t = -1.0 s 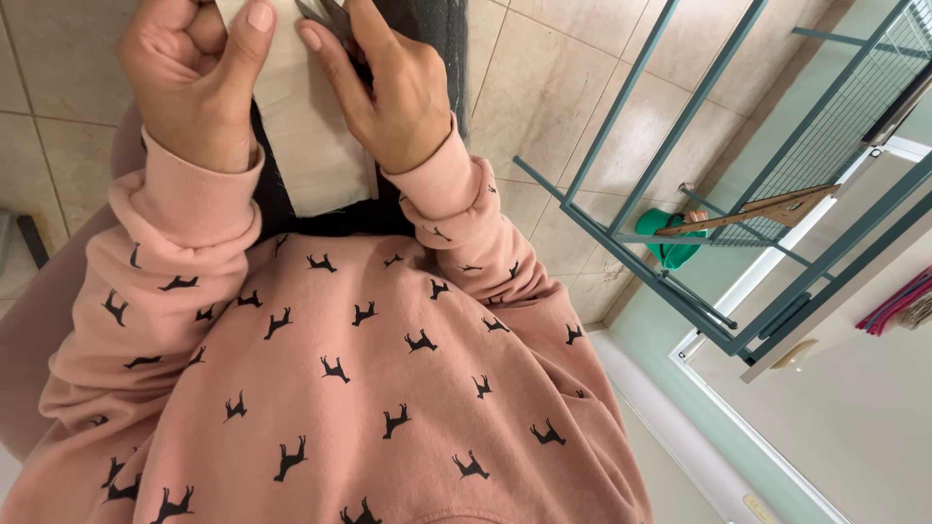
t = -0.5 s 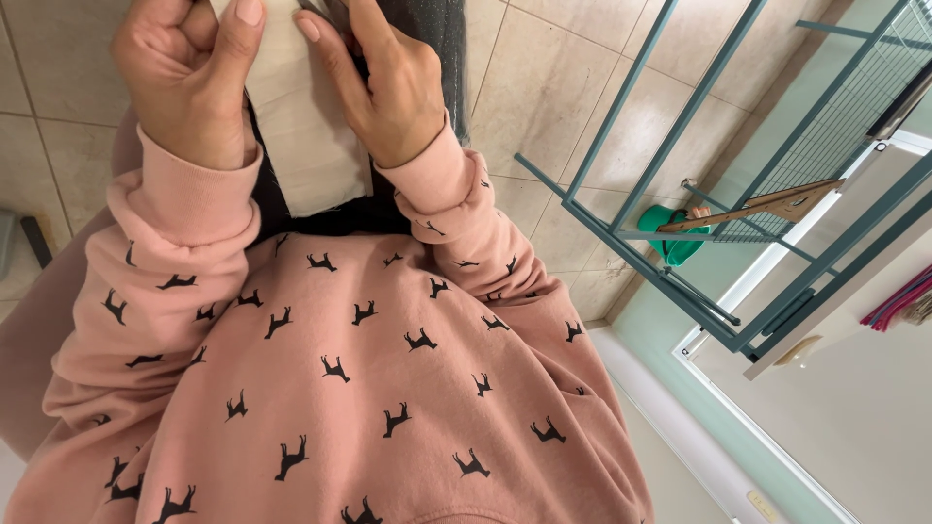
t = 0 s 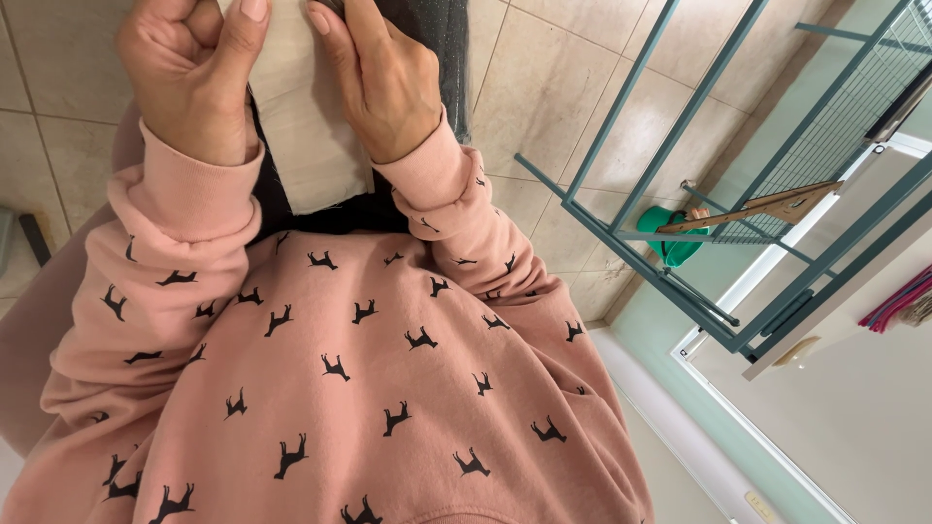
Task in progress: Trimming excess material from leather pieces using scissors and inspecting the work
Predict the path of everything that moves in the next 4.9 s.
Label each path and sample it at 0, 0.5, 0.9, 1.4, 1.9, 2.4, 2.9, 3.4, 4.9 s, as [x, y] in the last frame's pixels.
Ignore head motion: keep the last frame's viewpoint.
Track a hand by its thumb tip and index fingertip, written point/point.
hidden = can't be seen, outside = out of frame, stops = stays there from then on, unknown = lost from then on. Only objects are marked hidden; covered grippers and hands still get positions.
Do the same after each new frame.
small metal scissors: [333, 7] [329, 14] [328, 16] [325, 15] [320, 15] [336, 6] [312, 11] [318, 14] [304, 10]
left hand: outside/[242, 21] outside/[256, 3] outside/[251, 10] outside outside outside/[224, 50] outside/[163, 57] stops
right hand: [322, 18]/[333, 20] [308, 25]/[323, 17] [303, 27]/outside [300, 28]/outside [296, 30]/outside [309, 27]/[343, 26] [289, 28]/[304, 15] [292, 23]/[316, 30] [278, 24]/[300, 32]

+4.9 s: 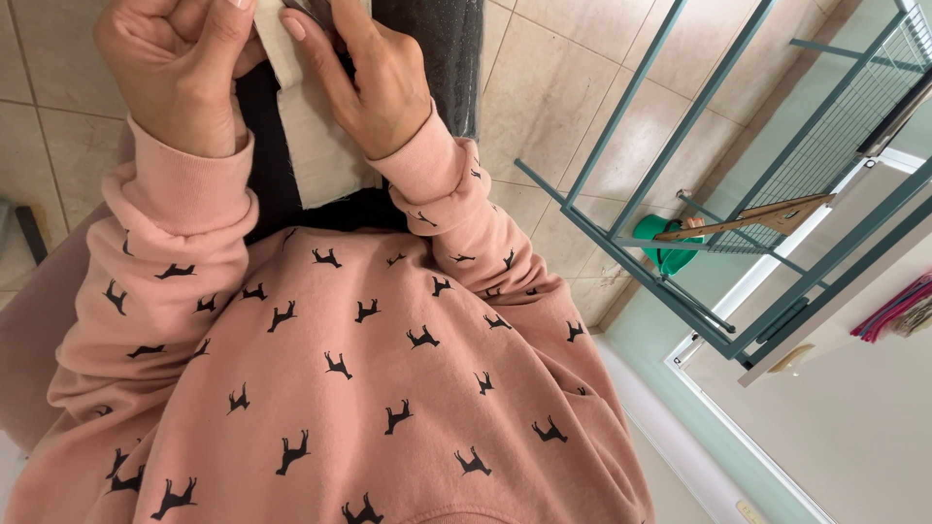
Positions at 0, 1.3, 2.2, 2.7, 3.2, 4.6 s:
small metal scissors: [322, 13] [330, 11] [312, 12] [342, 9] [367, 12] outside
left hand: outside/[183, 54] outside/[191, 62] outside/[193, 63] outside/[211, 51] outside/[221, 45] outside
right hand: [297, 25]/[317, 33] [301, 21]/[318, 22] [294, 27]/[308, 34] [310, 18]/[322, 23] [332, 11]/[345, 34] outside

